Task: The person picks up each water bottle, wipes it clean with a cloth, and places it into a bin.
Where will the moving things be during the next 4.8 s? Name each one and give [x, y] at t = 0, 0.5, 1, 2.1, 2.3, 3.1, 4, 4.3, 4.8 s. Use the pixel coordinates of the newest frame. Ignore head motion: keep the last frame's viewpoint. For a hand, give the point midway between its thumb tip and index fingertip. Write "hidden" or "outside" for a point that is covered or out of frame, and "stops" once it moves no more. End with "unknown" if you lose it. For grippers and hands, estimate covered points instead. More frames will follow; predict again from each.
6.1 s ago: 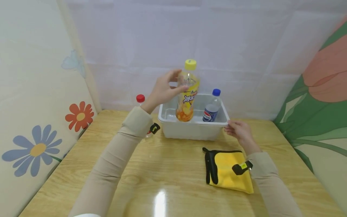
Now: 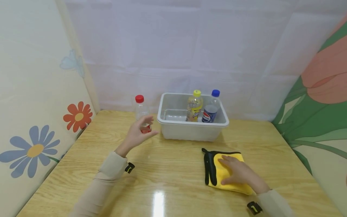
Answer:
red-capped clear water bottle: [143, 118] [143, 118] [142, 118] [142, 121] [142, 123] [151, 129] [163, 134] [167, 136] [175, 142]
yellow cloth with black trim: [227, 172] [227, 172] [227, 172] [226, 171] [226, 170] [226, 166] [224, 162] [222, 159] [219, 155]
left hand: [157, 125] [141, 116] [141, 111] [142, 114] [143, 116] [152, 124] [164, 129] [169, 132] [178, 137]
right hand: [223, 173] [223, 175] [223, 174] [223, 169] [224, 168] [227, 162] [226, 156] [225, 154] [224, 149]

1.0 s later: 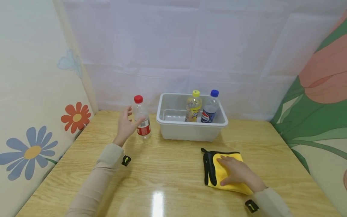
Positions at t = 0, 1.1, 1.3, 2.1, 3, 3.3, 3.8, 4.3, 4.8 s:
red-capped clear water bottle: [142, 119] [141, 122] [141, 123] [150, 130] [163, 135] [167, 137] [174, 143] [180, 146] [182, 148]
yellow cloth with black trim: [227, 172] [226, 171] [225, 170] [225, 166] [223, 162] [222, 159] [218, 155] [214, 152] [211, 151]
left hand: [140, 111] [141, 115] [142, 117] [151, 124] [163, 130] [168, 132] [177, 137] [183, 141] [185, 142]
right hand: [222, 174] [222, 169] [223, 168] [226, 162] [225, 156] [224, 154] [224, 149] [220, 148] [216, 145]

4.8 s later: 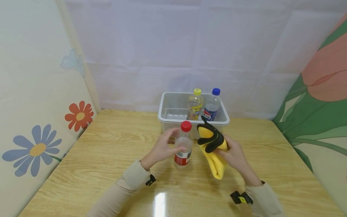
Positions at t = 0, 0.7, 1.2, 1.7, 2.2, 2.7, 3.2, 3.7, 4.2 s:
yellow cloth with black trim: [212, 149] [206, 148] [204, 150] [203, 151] [202, 153] [201, 157] [201, 162] [201, 165] [201, 165]
right hand: [217, 143] [209, 138] [203, 139] [201, 140] [201, 142] [202, 144] [200, 149] [199, 152] [200, 152]

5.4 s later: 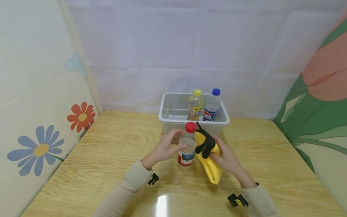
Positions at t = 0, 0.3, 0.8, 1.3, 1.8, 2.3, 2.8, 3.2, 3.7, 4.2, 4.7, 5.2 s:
yellow cloth with black trim: [208, 154] [210, 151] [208, 150] [206, 150] [206, 152] [205, 155] [204, 158] [203, 163] [203, 167] [203, 169] [205, 168] [209, 162]
right hand: [213, 146] [214, 143] [211, 140] [205, 139] [206, 140] [206, 142] [206, 146] [204, 150] [204, 153] [204, 155] [205, 155] [209, 152]

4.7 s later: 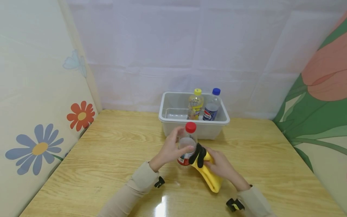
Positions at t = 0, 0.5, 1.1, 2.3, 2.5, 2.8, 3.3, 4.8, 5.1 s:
yellow cloth with black trim: [205, 167] [209, 162] [210, 152] [207, 151] [207, 152] [206, 153] [206, 156] [204, 168] [204, 169]
right hand: [205, 155] [209, 151] [214, 143] [206, 139] [206, 139] [206, 140] [207, 144] [204, 155] [203, 155]

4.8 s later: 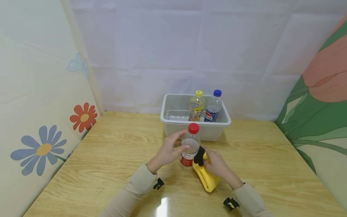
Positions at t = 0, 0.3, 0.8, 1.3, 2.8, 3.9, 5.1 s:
yellow cloth with black trim: [205, 169] [205, 170] [207, 170] [209, 169] [212, 151] [210, 150] [207, 157]
right hand: [205, 156] [205, 156] [205, 157] [207, 157] [215, 140] [207, 138] [208, 143]

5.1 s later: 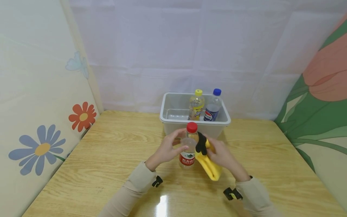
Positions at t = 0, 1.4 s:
yellow cloth with black trim: [207, 156] [208, 164]
right hand: [208, 143] [207, 151]

